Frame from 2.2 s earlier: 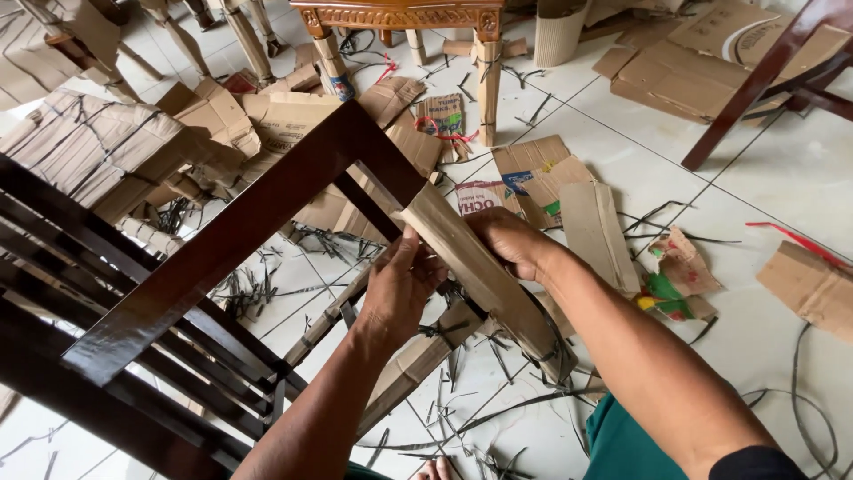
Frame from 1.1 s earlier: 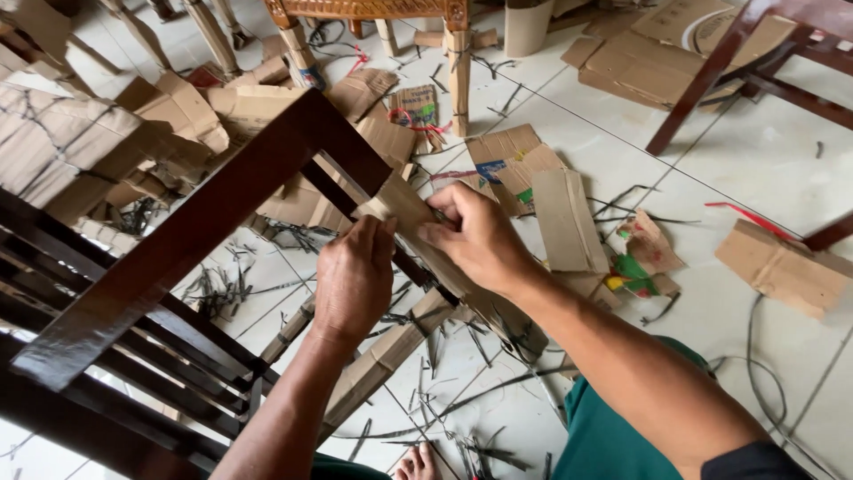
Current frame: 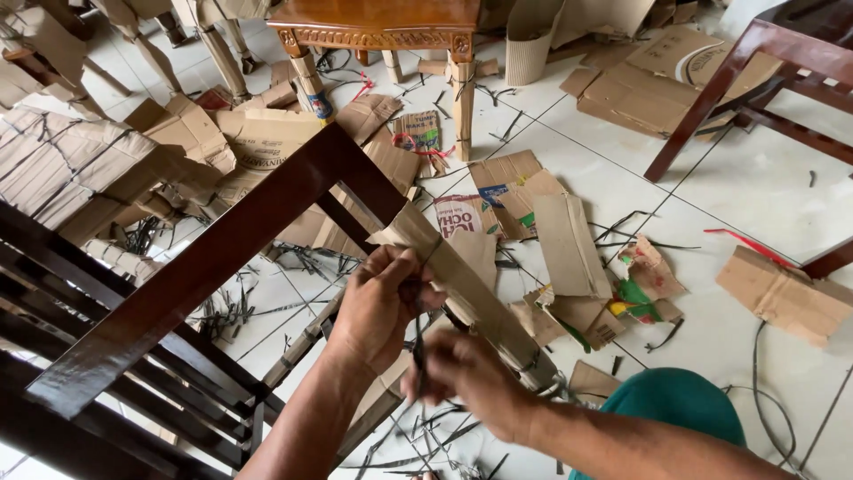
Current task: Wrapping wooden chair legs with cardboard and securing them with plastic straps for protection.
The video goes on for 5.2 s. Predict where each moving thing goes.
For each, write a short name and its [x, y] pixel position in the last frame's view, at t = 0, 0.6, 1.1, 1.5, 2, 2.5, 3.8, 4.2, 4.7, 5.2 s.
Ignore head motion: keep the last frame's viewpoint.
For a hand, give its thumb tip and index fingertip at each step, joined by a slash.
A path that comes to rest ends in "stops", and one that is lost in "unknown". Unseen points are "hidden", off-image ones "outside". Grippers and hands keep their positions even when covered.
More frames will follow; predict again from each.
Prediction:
black plastic strap: [418, 333] [394, 389] [410, 258] [413, 268] [417, 259] [405, 253] [392, 239] [388, 246] [404, 245] [402, 245]
left hand: [411, 255]/[414, 261] [405, 267]/[418, 278] [403, 265]/[405, 267] [409, 267]/[420, 272] [405, 257]/[414, 266] [395, 258]/[374, 262] [392, 248]/[376, 243] [392, 251]/[375, 244] [373, 268]/[380, 268] [363, 271]/[371, 283]
right hand: [414, 369]/[415, 388] [442, 259]/[425, 252] [422, 238]/[414, 241] [424, 255]/[416, 266] [438, 260]/[425, 246] [443, 246]/[422, 246] [409, 242]/[404, 222] [394, 232]/[388, 234] [456, 193]/[447, 211] [448, 174]/[447, 190]

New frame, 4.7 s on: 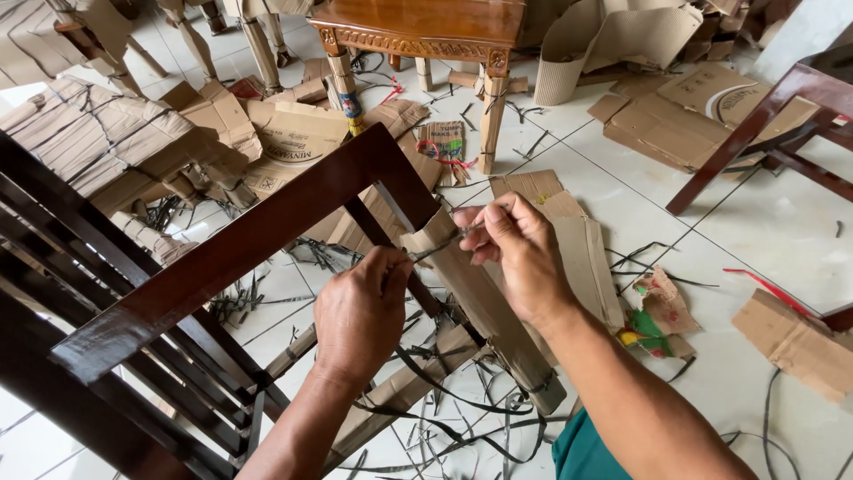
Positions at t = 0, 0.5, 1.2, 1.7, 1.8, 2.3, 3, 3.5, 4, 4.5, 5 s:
left hand: [399, 268]/[406, 268] [387, 270]/[393, 283] [388, 208]/[404, 233] [395, 255]/[399, 273] [393, 256]/[399, 269] [384, 222]/[397, 241] [406, 285]/[411, 285] [447, 272]/[450, 285] [427, 276]/[427, 270] [431, 282]/[419, 251] [381, 272]/[391, 274]
right hand: [491, 202]/[480, 219] [482, 183]/[479, 198] [491, 226]/[486, 249] [509, 222]/[493, 251] [484, 242]/[469, 270] [464, 266]/[461, 294] [494, 243]/[481, 269] [441, 298]/[440, 303] [447, 271]/[439, 251] [438, 261]/[441, 241] [497, 223]/[496, 238]

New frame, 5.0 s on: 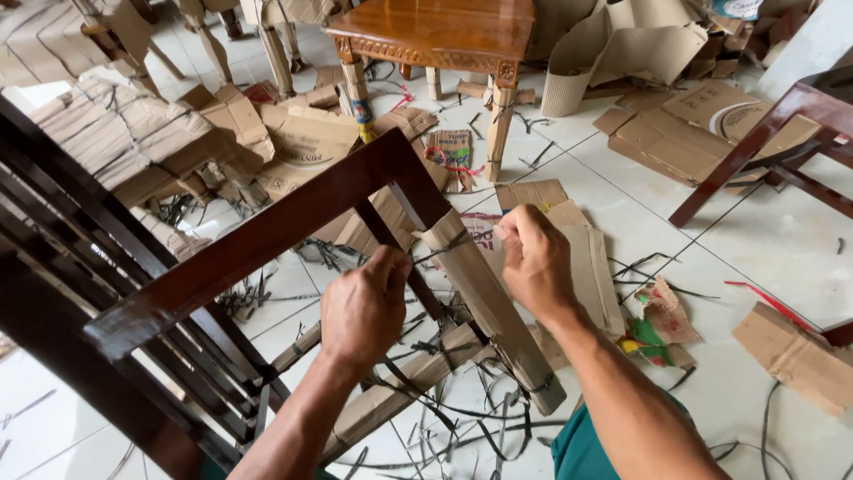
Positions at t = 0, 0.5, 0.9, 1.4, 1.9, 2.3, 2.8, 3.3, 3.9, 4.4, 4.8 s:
black plastic strap: [440, 249] [425, 260] [435, 354] [448, 371] [447, 368] [446, 367] [437, 363] [447, 359] [508, 363] [482, 373] [498, 368]
red-handled knife: hidden hidden outside outside outside [625, 458] [516, 335] [460, 306] [623, 411] outside outside
left hand: [395, 269]/[404, 271] [413, 258]/[410, 262] [431, 257]/[419, 253] [432, 257]/[428, 269] [424, 261]/[432, 274] [415, 271]/[427, 288] [416, 277]/[422, 281] [419, 285]/[429, 293] [505, 374]/[505, 378] [484, 336]/[480, 347] [497, 341]/[495, 339]
right hand: [506, 226]/[505, 241] [482, 282]/[482, 287] [453, 401]/[459, 415] outside outside outside/[608, 458] [530, 356]/[507, 366] [468, 326]/[455, 350] [599, 416]/[598, 419] outside [541, 416]/[527, 410]

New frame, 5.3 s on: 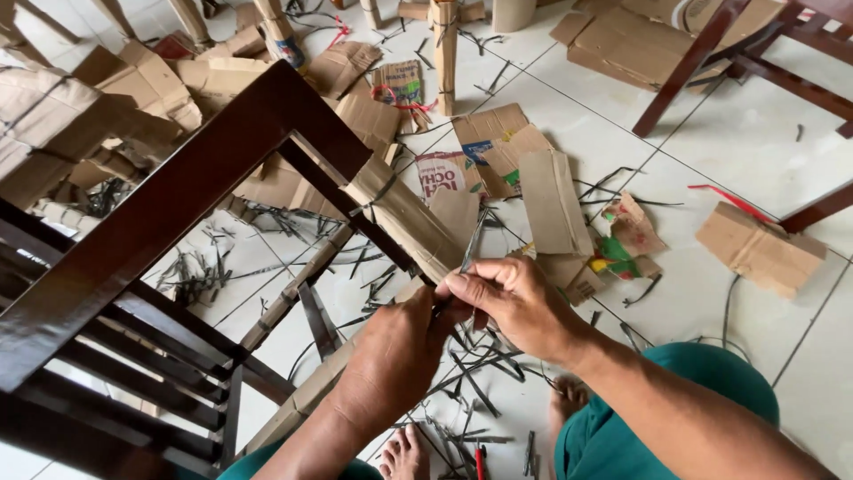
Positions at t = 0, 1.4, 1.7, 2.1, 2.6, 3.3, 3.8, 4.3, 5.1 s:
black plastic strap: [460, 273] [498, 287] [506, 285] [417, 264] [405, 256] [404, 264] [397, 244] [405, 237] [406, 234]
left hand: [461, 312]/[439, 324] [388, 237]/[394, 237] [398, 251]/[404, 257] [390, 263]/[398, 287] [392, 260]/[396, 282] [388, 262]/[396, 263] [399, 254]/[411, 260] [396, 237]/[408, 249] [400, 241]/[387, 230]
right hand: [449, 281]/[434, 296] [430, 204]/[415, 207] [440, 207]/[435, 220] [418, 280]/[408, 299] [389, 450]/[391, 418] [408, 245]/[402, 238] [411, 251]/[410, 253] [426, 240]/[415, 225] [425, 218]/[434, 230]

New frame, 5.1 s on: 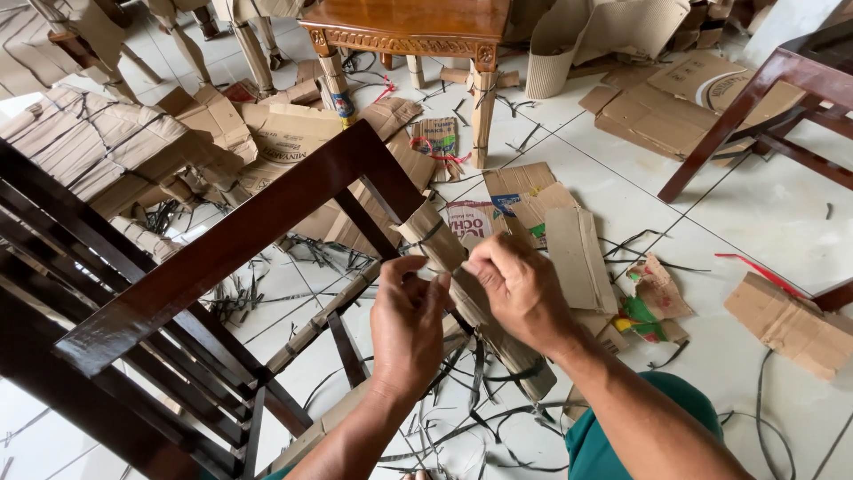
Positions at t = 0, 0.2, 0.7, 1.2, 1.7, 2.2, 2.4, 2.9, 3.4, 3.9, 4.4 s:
black plastic strap: [450, 273] [447, 270] [441, 277] [433, 283] [438, 271] [442, 291] [434, 288] [427, 278] [426, 275] [433, 275] [435, 281]
left hand: [445, 279]/[433, 268] [427, 291]/[425, 295] [421, 277]/[425, 286] [425, 274]/[413, 296] [413, 279]/[410, 295] [442, 298]/[449, 297] [445, 294]/[447, 299] [421, 289]/[423, 280] [414, 282]/[416, 262] [424, 287]/[426, 255] [428, 292]/[427, 262]
right hand: [470, 261]/[476, 272] [489, 241]/[492, 256] [468, 273]/[464, 292] [472, 257]/[467, 280] [491, 228]/[485, 244] [448, 303]/[453, 312] [441, 319]/[449, 318] [453, 304]/[440, 284] [460, 288]/[444, 273] [461, 285]/[443, 268] [454, 285]/[448, 282]

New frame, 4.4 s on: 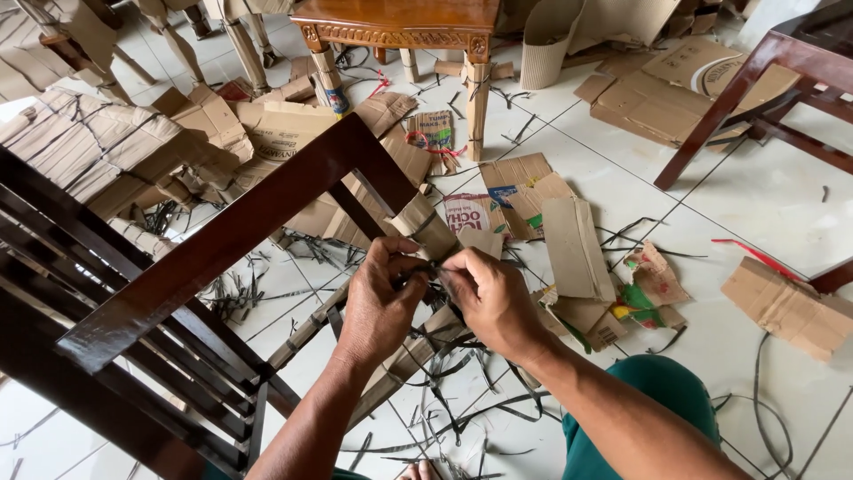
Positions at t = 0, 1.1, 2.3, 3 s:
black plastic strap: [429, 271] [428, 269] [437, 362] [441, 374]
left hand: [422, 282]/[420, 252] [408, 277]/[408, 283] [439, 270]/[436, 287] [434, 279]/[430, 304]
right hand: [447, 274]/[442, 271] [468, 232]/[467, 252] [507, 467]/[510, 454] [572, 445]/[570, 437]

